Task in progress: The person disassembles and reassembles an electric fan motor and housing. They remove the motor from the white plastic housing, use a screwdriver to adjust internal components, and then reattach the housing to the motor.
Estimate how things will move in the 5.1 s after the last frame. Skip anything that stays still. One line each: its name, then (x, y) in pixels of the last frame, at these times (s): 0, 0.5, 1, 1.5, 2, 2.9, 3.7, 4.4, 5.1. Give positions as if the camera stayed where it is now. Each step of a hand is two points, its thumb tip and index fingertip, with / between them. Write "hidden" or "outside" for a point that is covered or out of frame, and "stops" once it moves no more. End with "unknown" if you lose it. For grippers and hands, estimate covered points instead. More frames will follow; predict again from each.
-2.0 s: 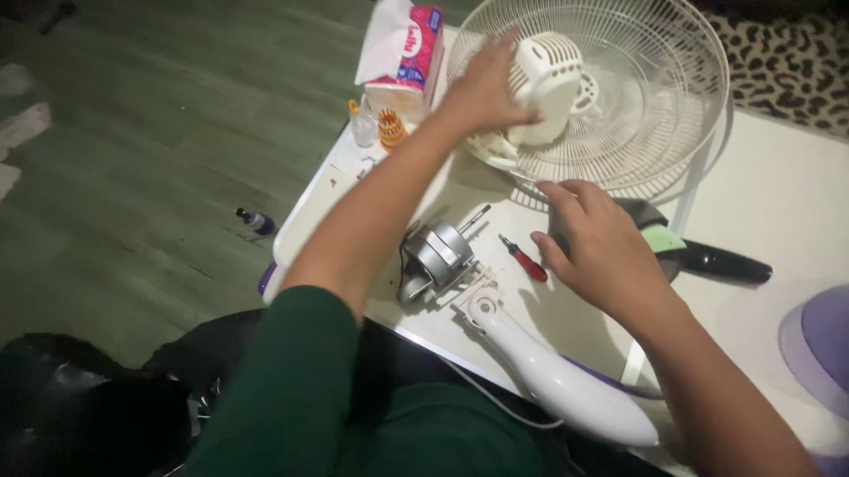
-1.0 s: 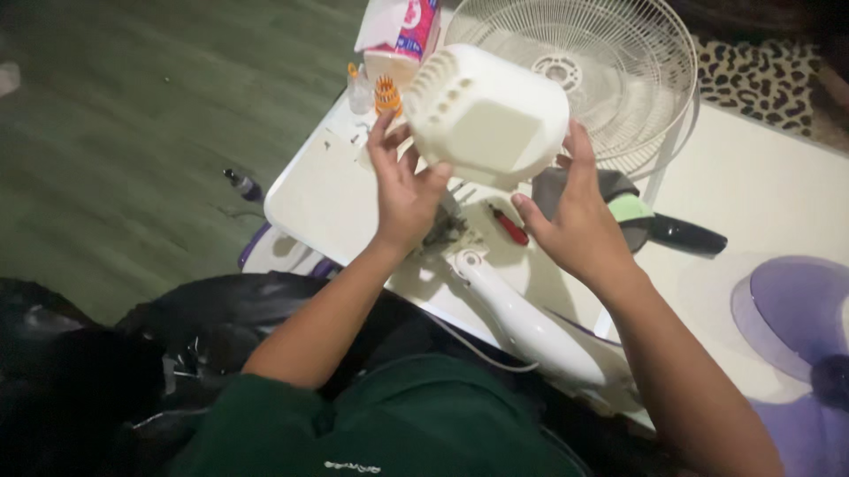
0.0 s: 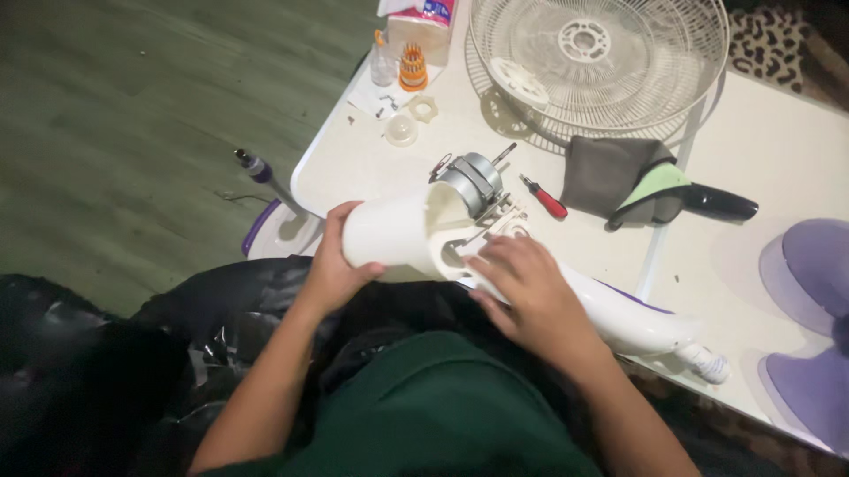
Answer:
white plastic motor housing: (405, 233) (371, 243) (375, 248) (382, 260) (399, 261) (432, 225) (454, 225) (465, 215) (456, 214)
fan motor on white and purple stand arm: (511, 236) (513, 231) (517, 232) (527, 235) (549, 240) (572, 237) (546, 245) (525, 238) (514, 238)
left hand: (385, 269)/(360, 204) (319, 246)/(332, 235) (331, 237)/(341, 234) (338, 247)/(349, 251) (354, 245)/(371, 248) (392, 227)/(403, 208) (409, 226)/(428, 215) (439, 250)/(445, 178) (432, 248)/(434, 175)
right hand: (480, 295)/(472, 257) (507, 262)/(537, 203) (506, 260)/(533, 203) (521, 265)/(538, 209) (534, 269)/(559, 213) (549, 269)/(586, 199) (540, 285)/(563, 208) (531, 279)/(539, 213) (518, 277)/(530, 210)

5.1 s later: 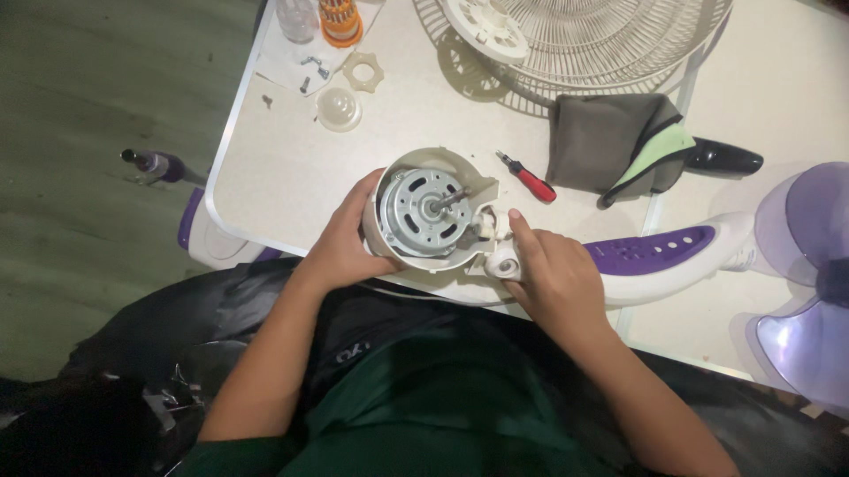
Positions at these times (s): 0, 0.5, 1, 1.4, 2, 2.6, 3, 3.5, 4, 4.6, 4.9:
white plastic motor housing: (424, 219) (426, 223) (425, 224) (425, 229) (426, 232) (423, 236) (432, 240) (437, 238) (436, 234) (432, 234) (429, 236)
left hand: (404, 267)/(388, 172) (394, 270)/(393, 170) (400, 272)/(394, 170) (403, 272)/(397, 173) (395, 276)/(401, 173) (407, 291)/(384, 160) (448, 306)/(469, 193) (438, 287)/(445, 203) (439, 285)/(444, 202) (433, 285)/(437, 198) (433, 287)/(434, 201)
right hand: (508, 280)/(515, 212) (492, 291)/(507, 207) (491, 284)/(511, 229) (484, 283)/(510, 237) (484, 296)/(510, 241) (490, 288)/(508, 242) (489, 284)/(506, 237) (490, 277)/(507, 238) (480, 295)/(503, 243) (489, 281)/(506, 235) (492, 276)/(505, 238)

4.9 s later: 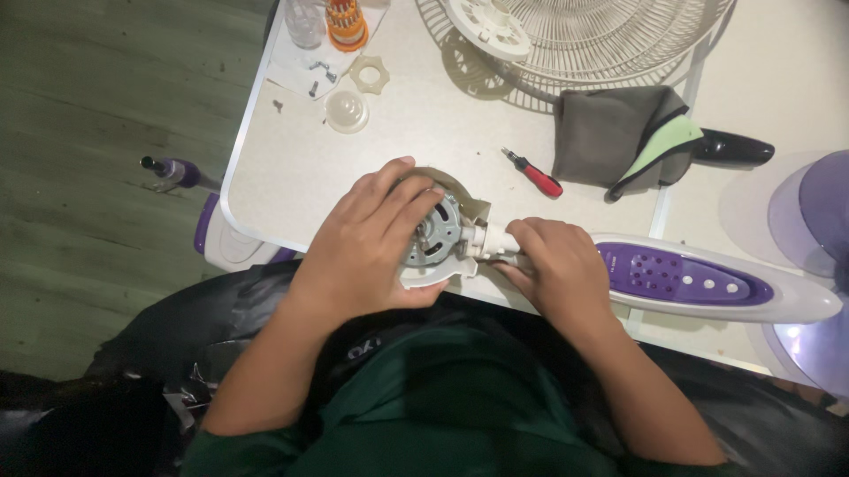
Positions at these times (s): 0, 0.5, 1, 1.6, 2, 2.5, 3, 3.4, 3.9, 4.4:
left hand: (438, 279)/(438, 192) (435, 280)/(435, 194) (439, 280)/(437, 191) (428, 278)/(440, 189) (425, 281)/(436, 188) (427, 278)/(434, 184) (426, 276)/(434, 183) (430, 278)/(437, 182) (436, 280)/(432, 183) (424, 281)/(421, 203)
right hand: (498, 269)/(512, 230) (500, 266)/(511, 229) (497, 265)/(511, 227) (501, 267)/(505, 219) (498, 261)/(509, 223) (500, 259)/(513, 219) (498, 258)/(510, 219) (499, 255)/(509, 222) (496, 278)/(498, 207) (568, 294)/(573, 224)

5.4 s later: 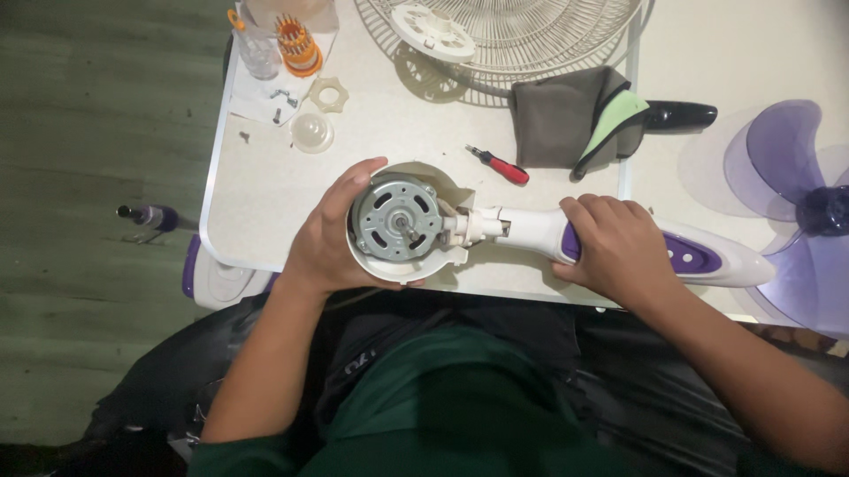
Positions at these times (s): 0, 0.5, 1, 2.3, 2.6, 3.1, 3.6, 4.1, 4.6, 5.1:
left hand: (420, 286)/(365, 178) (424, 280)/(368, 179) (418, 282)/(369, 185) (410, 274)/(351, 173) (409, 278)/(346, 175) (408, 289)/(373, 191) (400, 257)/(398, 227) (392, 229)/(404, 226) (392, 215)/(405, 207) (393, 209)/(402, 207)
right hand: (560, 266)/(567, 204) (558, 270)/(564, 207) (559, 267)/(561, 207) (573, 284)/(556, 215) (561, 279)/(559, 215) (553, 279)/(556, 215) (549, 281)/(553, 216) (542, 280)/(553, 219) stops

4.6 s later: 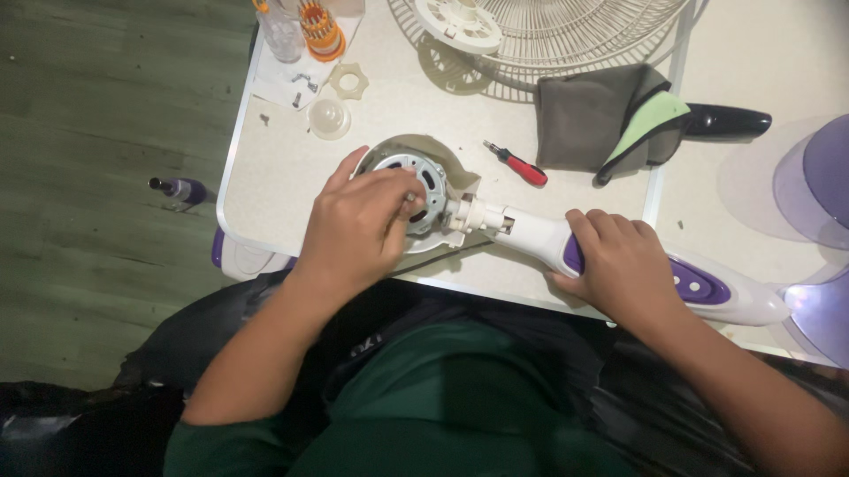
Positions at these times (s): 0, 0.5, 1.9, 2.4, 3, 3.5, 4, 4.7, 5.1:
white plastic motor housing: (414, 199) (414, 199) (396, 219) (388, 189) (365, 137) (372, 147) (378, 122) stops
fan motor on white and purple stand arm: (497, 220) (497, 217) (491, 225) (507, 226) (557, 195) (543, 203) (526, 230) (515, 231) (517, 234)
left hand: (403, 201)/(416, 194) (404, 196)/(413, 194) (422, 260)/(370, 185) (408, 230)/(360, 141) (384, 150)/(307, 70) (364, 120)/(311, 104) (454, 244)/(446, 125) (452, 240)/(434, 143) (457, 239)/(434, 146)
right hand: (557, 276)/(573, 216) (554, 276)/(573, 214) (485, 250)/(484, 211) (490, 255)/(491, 216) (536, 220)/(533, 187) (524, 229)/(522, 195) (513, 256)/(509, 226) (500, 266)/(515, 210) (496, 271)/(519, 210)

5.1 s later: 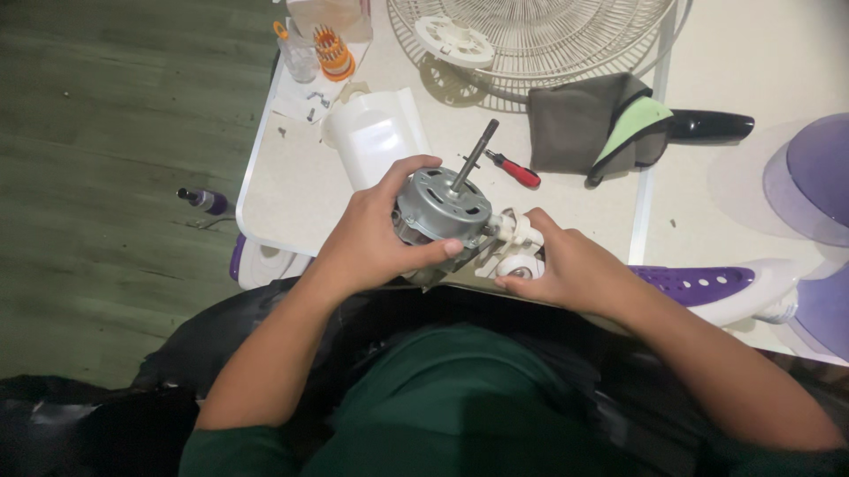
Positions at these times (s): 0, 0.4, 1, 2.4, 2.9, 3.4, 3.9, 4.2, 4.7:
fan motor on white and purple stand arm: (519, 248) (518, 250) (514, 277) (515, 263) (520, 278) (518, 285) (517, 275) (516, 255) (518, 249)
left hand: (459, 251)/(437, 164) (456, 255)/(436, 169) (438, 297)/(429, 211) (451, 261)/(427, 191) (455, 271)/(435, 189) (440, 287)/(434, 198) (441, 290)/(428, 202) (452, 268)/(431, 190) (458, 259)/(433, 186)
right hand: (500, 285)/(523, 226) (502, 289)/(518, 230) (509, 312)/(502, 266) (505, 304)/(523, 241) (513, 310)/(501, 262) (517, 316)/(495, 273) (511, 312)/(520, 261) (512, 293)/(527, 228) (511, 286)/(531, 224)

